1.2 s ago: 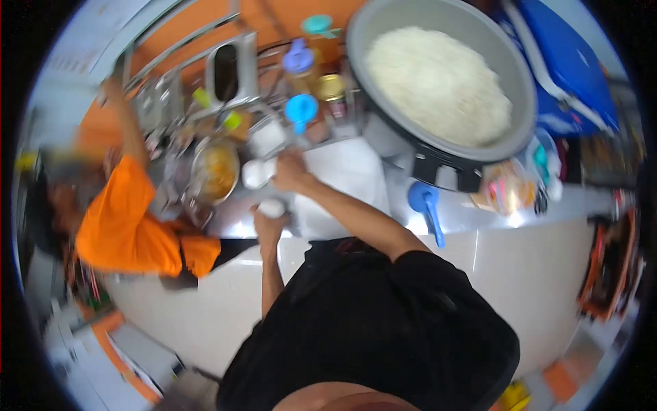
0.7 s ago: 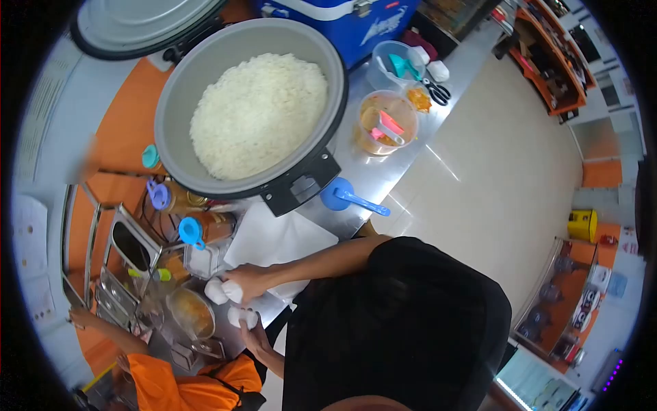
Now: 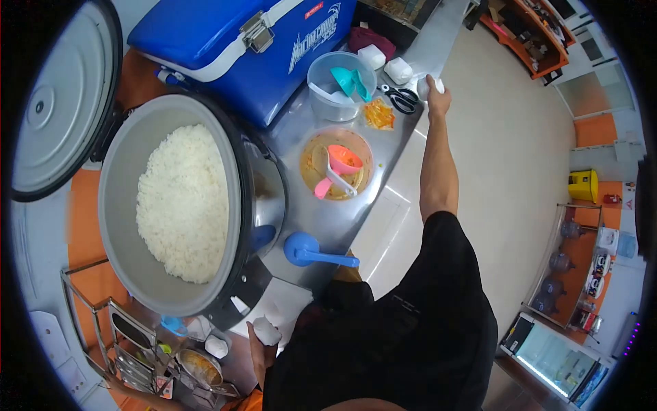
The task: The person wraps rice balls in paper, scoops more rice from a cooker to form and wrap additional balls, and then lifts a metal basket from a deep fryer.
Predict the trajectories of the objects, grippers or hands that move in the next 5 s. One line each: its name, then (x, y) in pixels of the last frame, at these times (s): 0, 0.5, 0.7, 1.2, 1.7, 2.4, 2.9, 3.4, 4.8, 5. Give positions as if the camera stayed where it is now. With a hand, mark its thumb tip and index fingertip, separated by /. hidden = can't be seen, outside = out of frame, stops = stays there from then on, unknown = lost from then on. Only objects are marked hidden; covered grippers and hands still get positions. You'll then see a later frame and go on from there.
paper-wrapped rice ball: (429, 87) (414, 83) (414, 83) (414, 83) (414, 83) (414, 83) (414, 83) hidden hidden hidden
paper-wrapped rice ball: (266, 331) (285, 328) (284, 320) (407, 218) (417, 60) (407, 63) (407, 63) hidden hidden hidden
paper-wrapped rice ball: (217, 345) (217, 345) (217, 345) (216, 346) (236, 339) (307, 308) (417, 100) (401, 74) hidden hidden
left hand: (245, 322)/(263, 319) (271, 328)/(277, 327) (271, 316)/(274, 305) (215, 338)/(204, 348) (223, 348)/(207, 357) (318, 323)/(301, 282) (294, 333)/(284, 316) (289, 321)/(266, 310) outside outside
right hand: (426, 76)/(436, 85) (436, 146)/(422, 135) (318, 335)/(288, 298) (410, 225)/(394, 195) (420, 48)/(432, 57) (326, 309)/(312, 282) (412, 95)/(423, 92) (406, 89)/(413, 83) (337, 407)/(319, 406) outside

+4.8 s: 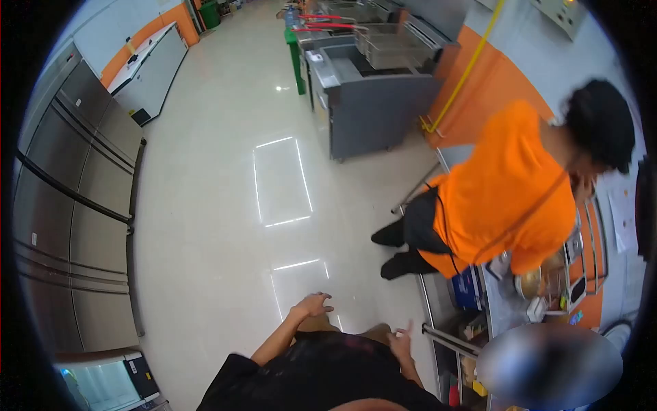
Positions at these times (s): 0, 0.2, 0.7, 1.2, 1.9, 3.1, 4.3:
red-handled wire fryer basket with fried food: hidden hidden (324, 16) (334, 20) (343, 4) (354, 15) (361, 28)
left hand: (332, 308)/(328, 295) (295, 237)/(296, 229) (205, 188)/(208, 194) (215, 78)/(217, 79) (248, 62)/(252, 63) (269, 53)/(270, 59) (300, 53)/(304, 65)
right hand: (391, 334)/(410, 318) (324, 256)/(332, 242) (284, 54)/(283, 59) (315, 23)/(311, 25) (305, 8)/(302, 10) outside/(308, 3) (266, 88)/(268, 95)

